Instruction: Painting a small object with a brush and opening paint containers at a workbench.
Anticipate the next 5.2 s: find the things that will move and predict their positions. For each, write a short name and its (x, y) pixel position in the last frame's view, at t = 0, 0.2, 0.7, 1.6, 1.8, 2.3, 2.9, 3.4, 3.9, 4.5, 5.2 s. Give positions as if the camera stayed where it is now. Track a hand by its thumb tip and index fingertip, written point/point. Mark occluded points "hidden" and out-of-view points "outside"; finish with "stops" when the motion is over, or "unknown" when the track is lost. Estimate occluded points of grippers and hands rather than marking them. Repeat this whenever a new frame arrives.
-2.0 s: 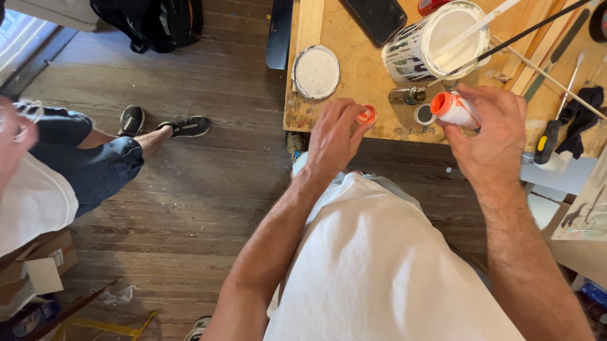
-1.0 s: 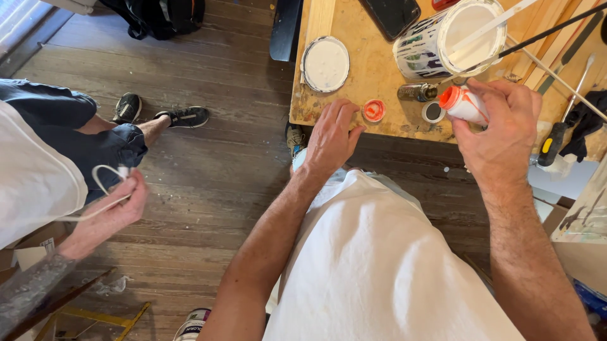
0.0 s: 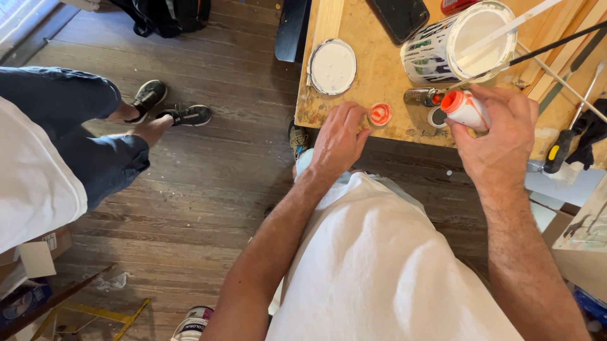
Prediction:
white bottle of orange paint: (467, 109) (468, 109) (432, 135) (436, 137) (440, 138) (445, 144) (458, 147) (554, 65) (533, 13) stops
orange-stained white bottle cap: (379, 115) (379, 115) (385, 118) (423, 133) (429, 136) (434, 144) (451, 145) (571, 53) (567, 1) stops
small glass jar of dark paint: (423, 98) (423, 98) (423, 98) (423, 98) (423, 98) (423, 98) (423, 98) (423, 98) (423, 98) (412, 108) (409, 109)
thin wooden stick with dark painted end: (529, 55) (529, 55) (529, 55) (529, 55) (529, 55) (529, 55) (529, 55) (529, 55) (529, 55) (524, 111) (518, 132)
left hand: (368, 131)/(366, 112) (373, 135)/(370, 110) (385, 130)/(387, 102) (424, 145)/(421, 122) (432, 152)/(430, 125) (435, 162)/(437, 132) (442, 165)/(447, 137) (449, 134)/(443, 140) (415, 117)/(407, 84) (401, 117)/(412, 94) (403, 118)/(407, 99)
right hand: (453, 115)/(471, 90) (445, 121)/(478, 93) (413, 143)/(441, 116) (422, 139)/(437, 124) (419, 141)/(441, 122) (423, 150)/(447, 129) (437, 153)/(458, 132) (526, 76)/(572, 57) (548, 26)/(586, 5) (456, 111)/(452, 110) (456, 117)/(449, 120)

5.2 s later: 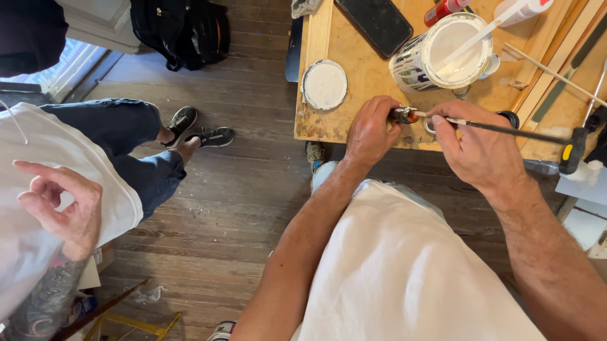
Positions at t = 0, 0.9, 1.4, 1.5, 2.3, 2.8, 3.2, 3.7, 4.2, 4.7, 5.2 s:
thin wooden stick with dark painted end: (491, 128) (489, 127) (495, 128) (484, 133) (494, 131) (497, 130) (490, 135) (491, 143) (495, 134) (495, 132) (510, 124)
right hand: (438, 119)/(434, 122) (439, 119)/(439, 123) (437, 120)/(435, 124) (438, 120)/(435, 122) (442, 118)/(436, 123) (446, 118)/(439, 121) (442, 121)/(436, 122) (440, 124)/(434, 124) (440, 122)/(434, 124) (440, 119)/(433, 123) (479, 115)/(468, 120)

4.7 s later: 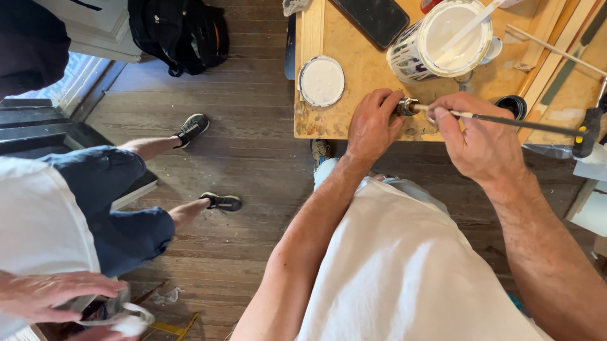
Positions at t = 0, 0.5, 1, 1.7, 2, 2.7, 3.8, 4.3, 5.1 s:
small glass jar of dark paint: (406, 107) (407, 106) (408, 108) (407, 107) (406, 106) (407, 106) (407, 108) (407, 106) (464, 155)
thin wooden stick with dark painted end: (497, 119) (512, 110) (499, 116) (493, 123) (493, 124) (494, 116) (498, 113) (488, 114) (579, 184)
left hand: (397, 119)/(401, 94) (399, 117)/(400, 94) (398, 118)/(401, 94) (401, 116)/(402, 94) (400, 116)/(402, 95) (401, 117)/(402, 95) (401, 117)/(402, 95) (401, 117)/(402, 96) (462, 162)/(465, 145)
right hand: (440, 109)/(433, 113) (479, 103)/(468, 108) (441, 108)/(439, 112) (439, 109)/(435, 114) (437, 112)/(433, 116) (437, 107)/(434, 115) (437, 107)/(434, 112) (437, 107)/(438, 113) (523, 172)/(513, 166)

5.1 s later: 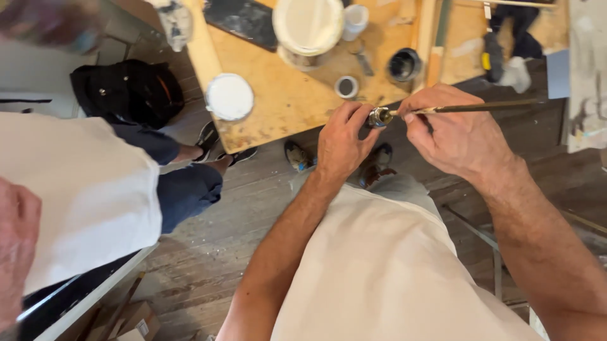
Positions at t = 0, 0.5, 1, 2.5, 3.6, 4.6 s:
small glass jar of dark paint: (378, 117) (504, 160) (521, 205) (427, 138) (304, 90) (319, 96)
thin wooden stick with dark painted end: (463, 108) outside outside (566, 137) (376, 64) (395, 54)
left hand: (381, 124)/(374, 108) (501, 167)/(501, 153) (514, 211)/(517, 199) (421, 145)/(421, 136) (301, 100)/(289, 75) (311, 108)/(305, 87)
right hand: (414, 115)/(405, 112) (571, 164)/(559, 161) (602, 223)/(593, 225) (489, 153)/(479, 155) (318, 75)/(318, 81) (403, 43)/(395, 51)

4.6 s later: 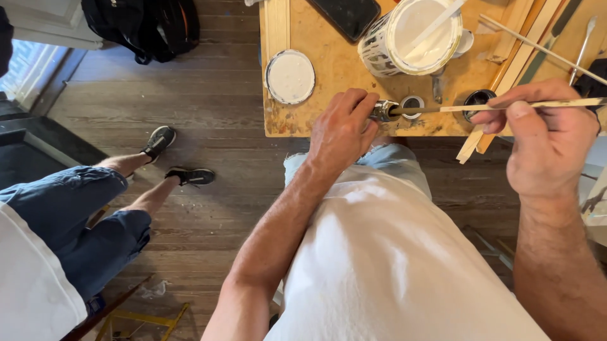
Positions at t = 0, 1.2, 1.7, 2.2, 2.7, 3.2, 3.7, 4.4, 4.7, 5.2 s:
thin wooden stick with dark painted end: (498, 107) (483, 140) (452, 133) (444, 152) (443, 140) (462, 130) (466, 131) (470, 119) (472, 125) (458, 135)
right hand: (514, 101)/(497, 102) (417, 122)/(405, 122) (404, 123)/(398, 120) (407, 124)/(397, 123) (405, 124)/(396, 122) (406, 122)/(399, 119) (407, 120)/(401, 118) (412, 112)/(407, 112) (409, 114)/(409, 114) (411, 118)/(404, 117)

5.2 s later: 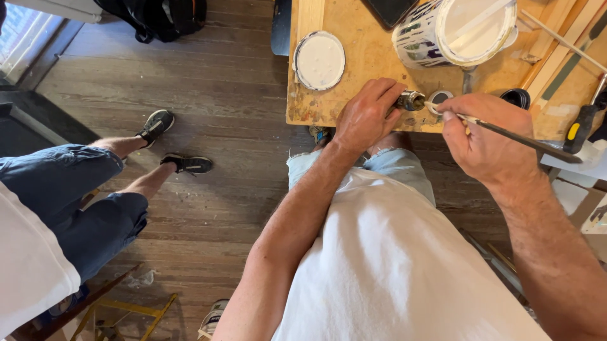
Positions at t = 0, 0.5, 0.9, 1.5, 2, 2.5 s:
thin wooden stick with dark painted end: (501, 131) (482, 141) (511, 101) (509, 122) (513, 128) (514, 129)
right hand: (451, 111)/(442, 110) (448, 113)/(437, 112) (461, 101)/(446, 104) (441, 111)/(434, 109) (448, 113)/(441, 110) (455, 114)/(445, 113)

